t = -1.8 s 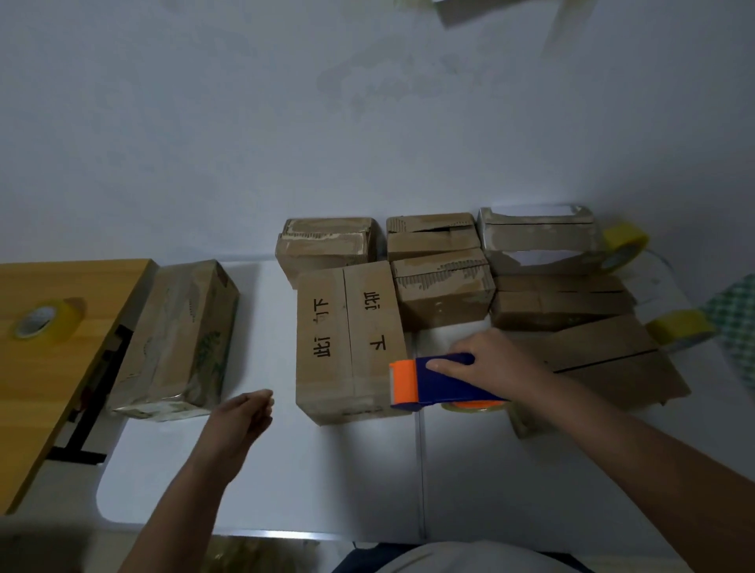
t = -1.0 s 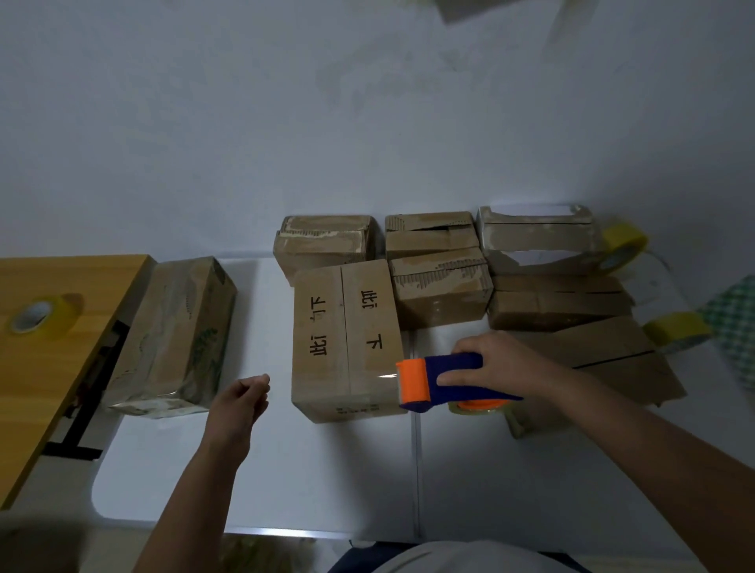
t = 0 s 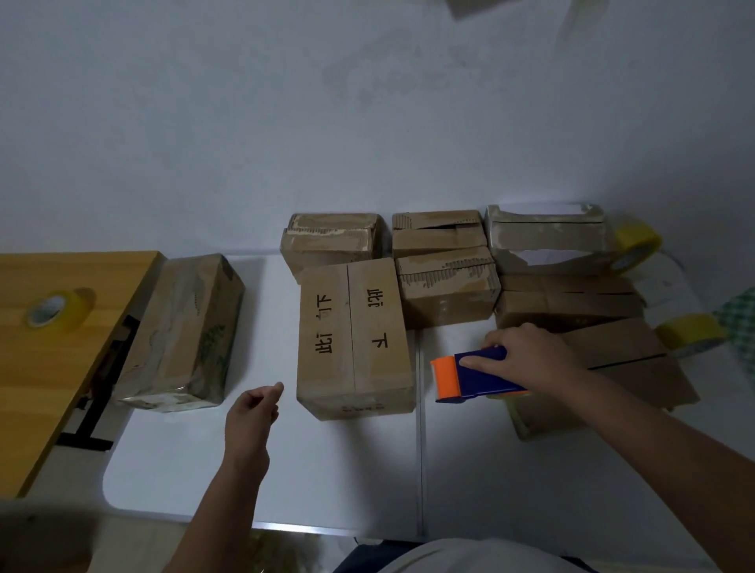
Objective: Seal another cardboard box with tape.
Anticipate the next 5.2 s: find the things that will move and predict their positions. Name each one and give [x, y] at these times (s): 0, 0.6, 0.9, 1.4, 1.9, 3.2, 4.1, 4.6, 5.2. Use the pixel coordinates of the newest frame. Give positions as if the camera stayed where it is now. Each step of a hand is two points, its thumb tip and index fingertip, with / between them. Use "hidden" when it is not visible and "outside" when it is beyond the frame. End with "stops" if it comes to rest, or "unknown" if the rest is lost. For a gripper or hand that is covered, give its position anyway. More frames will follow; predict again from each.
cardboard box with black Chinese characters: [355, 337] [355, 337] [334, 338] [334, 337] [337, 334] [318, 350] stops
blue and orange tape dispenser: [481, 377] [470, 380] [429, 403] [429, 410] [428, 411] [451, 398] [438, 375] stops
left hand: [281, 384]/[280, 392] [295, 381]/[286, 396] [269, 370]/[250, 376] [270, 368]/[260, 377] [317, 357]/[309, 315] [381, 388]/[382, 374] [381, 385]/[382, 367] [380, 384]/[383, 361] [371, 397]/[364, 358]
right hand: [463, 356]/[478, 347] [449, 360]/[470, 357] [410, 381]/[436, 385] [414, 387]/[432, 389] [413, 389]/[433, 390] [442, 380]/[452, 367] [413, 366]/[432, 387] [408, 382]/[405, 385] [413, 377]/[410, 379]

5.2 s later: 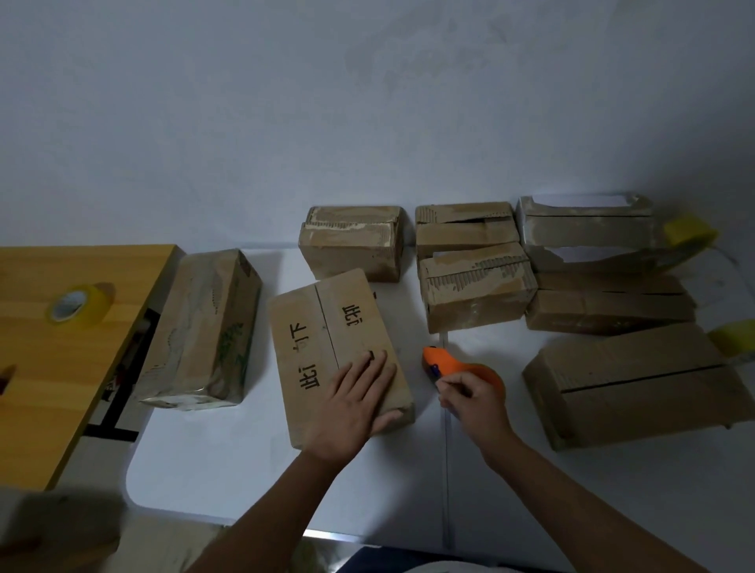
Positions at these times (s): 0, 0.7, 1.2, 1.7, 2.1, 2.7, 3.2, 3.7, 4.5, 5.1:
cardboard box with black Chinese characters: [337, 356] [339, 355] [337, 353] [337, 354] [359, 350] [353, 356] stops
left hand: [397, 407]/[388, 364] [400, 434]/[391, 368] [388, 426]/[389, 367] [388, 426]/[391, 365] [392, 434]/[410, 373] [321, 372]/[322, 351] [278, 430]/[293, 430] [288, 426]/[294, 427] [288, 429]/[295, 417] [307, 430]/[307, 391]
right hand: [441, 386]/[438, 388] [426, 376]/[427, 386] [403, 373]/[404, 378] [413, 419]/[402, 373] [416, 425]/[418, 384] [386, 414]/[391, 369] [341, 432]/[330, 383] stops

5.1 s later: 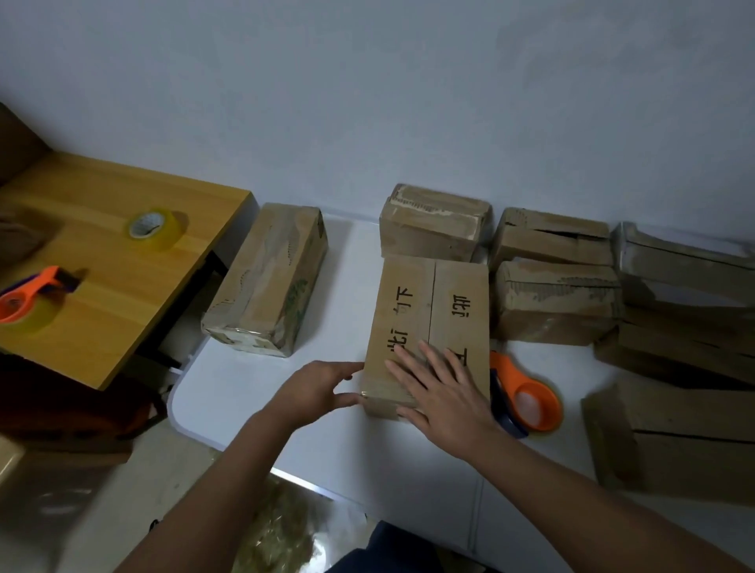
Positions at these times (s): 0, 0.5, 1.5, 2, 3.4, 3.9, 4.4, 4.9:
cardboard box with black Chinese characters: [428, 338] [429, 341] [381, 349] [390, 356] [420, 331] [438, 323] stops
blue and orange tape dispenser: [523, 396] [523, 396] [523, 396] [523, 396] [541, 371] [543, 376] [538, 395] [544, 396]
left hand: [364, 396]/[368, 358] [392, 375]/[368, 329] [413, 394]/[396, 340] [403, 400]/[398, 354] [420, 400]/[427, 360] [439, 327]/[436, 295] [479, 345]/[491, 360] [486, 344]/[496, 359]
right hand: [400, 409]/[395, 360] [440, 360]/[453, 318] [460, 388]/[462, 373] [468, 371]/[476, 352] [569, 383]/[559, 376] [563, 357]/[559, 372] [551, 374]/[553, 384] [557, 369]/[556, 380]

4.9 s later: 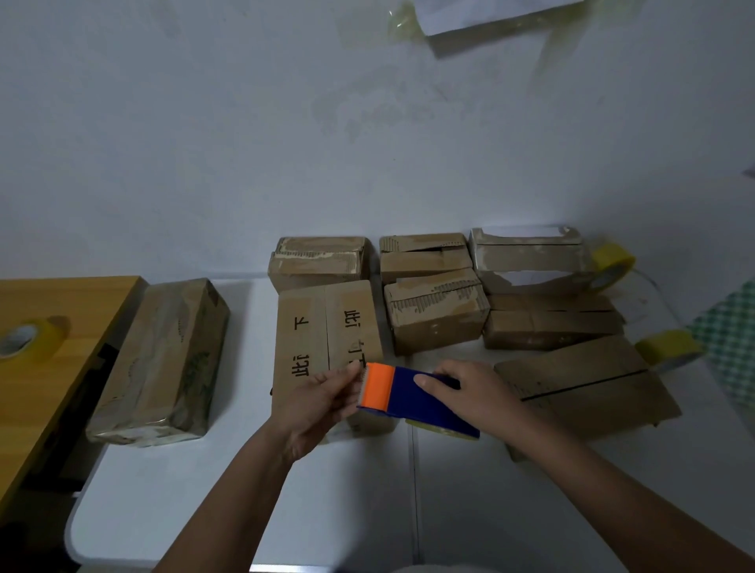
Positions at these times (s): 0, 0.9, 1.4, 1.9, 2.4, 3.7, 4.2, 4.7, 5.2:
blue and orange tape dispenser: [418, 399] [417, 397] [450, 402] [450, 408] [444, 404] [436, 393] [440, 386] [430, 404] [432, 406]
left hand: [359, 369]/[372, 379] [352, 378]/[365, 384] [275, 382]/[293, 404] [268, 403]/[271, 412] [257, 405]/[262, 415] [280, 415]/[267, 423] [285, 413]/[272, 422] [274, 401]/[262, 410] [374, 383]/[373, 352]
right hand: [417, 372]/[426, 381] [407, 374]/[423, 382] [428, 372]/[450, 379] [432, 381]/[453, 380] [428, 379]/[446, 382] [418, 375]/[445, 374] [421, 368]/[446, 369] [409, 384]/[438, 389] [419, 385]/[446, 393]

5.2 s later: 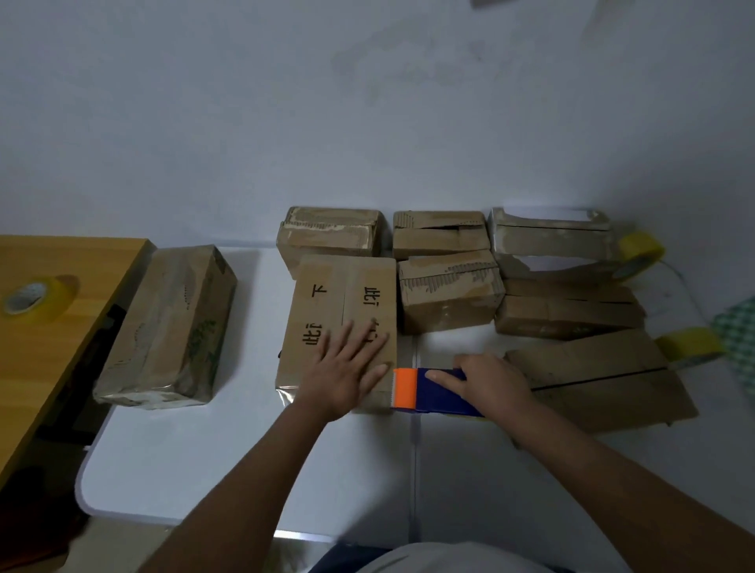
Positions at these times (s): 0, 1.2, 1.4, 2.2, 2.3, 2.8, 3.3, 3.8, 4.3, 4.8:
cardboard box with black Chinese characters: [340, 331] [340, 329] [337, 330] [335, 335] [334, 336] [329, 341] stops
blue and orange tape dispenser: [440, 392] [480, 391] [475, 394] [447, 389] [469, 395] [456, 380] stops
left hand: [381, 364]/[381, 332] [376, 369]/[376, 333] [375, 371]/[372, 336] [375, 374]/[384, 347] [373, 374]/[383, 347] [374, 378]/[381, 350] [372, 374]/[379, 349] [368, 400]/[369, 360] [381, 410]/[369, 363] [375, 404]/[369, 361]
right hand: [427, 369]/[455, 379] [468, 367]/[492, 374] [459, 369]/[491, 375] [438, 373]/[459, 363] [451, 372]/[472, 368] [410, 368]/[403, 370] [406, 372]/[402, 383] [415, 378]/[411, 390] [420, 378]/[414, 390] [407, 364]/[403, 376]

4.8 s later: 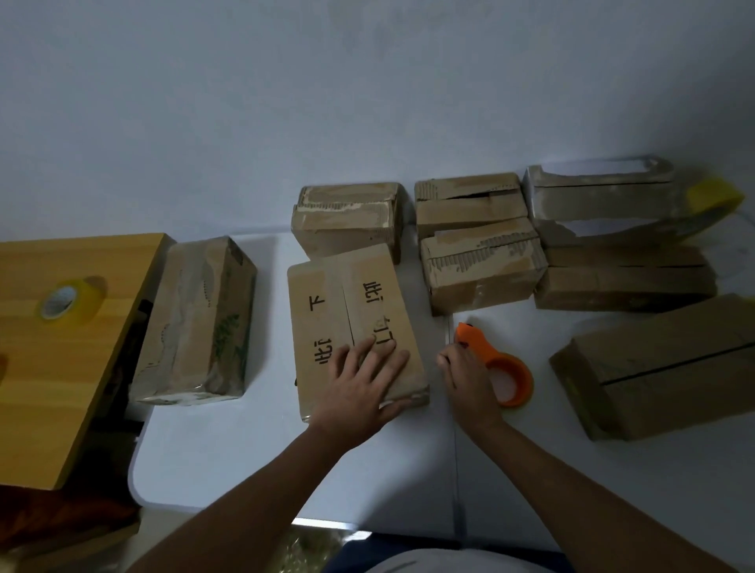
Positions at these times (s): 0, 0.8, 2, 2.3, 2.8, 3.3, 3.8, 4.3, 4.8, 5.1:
left hand: [409, 398]/[399, 352] [407, 399]/[397, 353] [259, 387]/[277, 382] [267, 415]/[303, 413] [279, 419]/[295, 419] [295, 404]/[304, 406] [289, 409]/[293, 404] [315, 421]/[303, 384] [326, 423]/[301, 374] [297, 388]/[311, 366]
right hand: [441, 354]/[437, 366] [445, 391]/[423, 374] [367, 393]/[355, 360] [338, 408]/[338, 359] [340, 415]/[339, 360] [344, 413]/[342, 361] [343, 414]/[341, 360] [341, 412]/[341, 359] [342, 411]/[344, 360] [334, 415]/[333, 360]

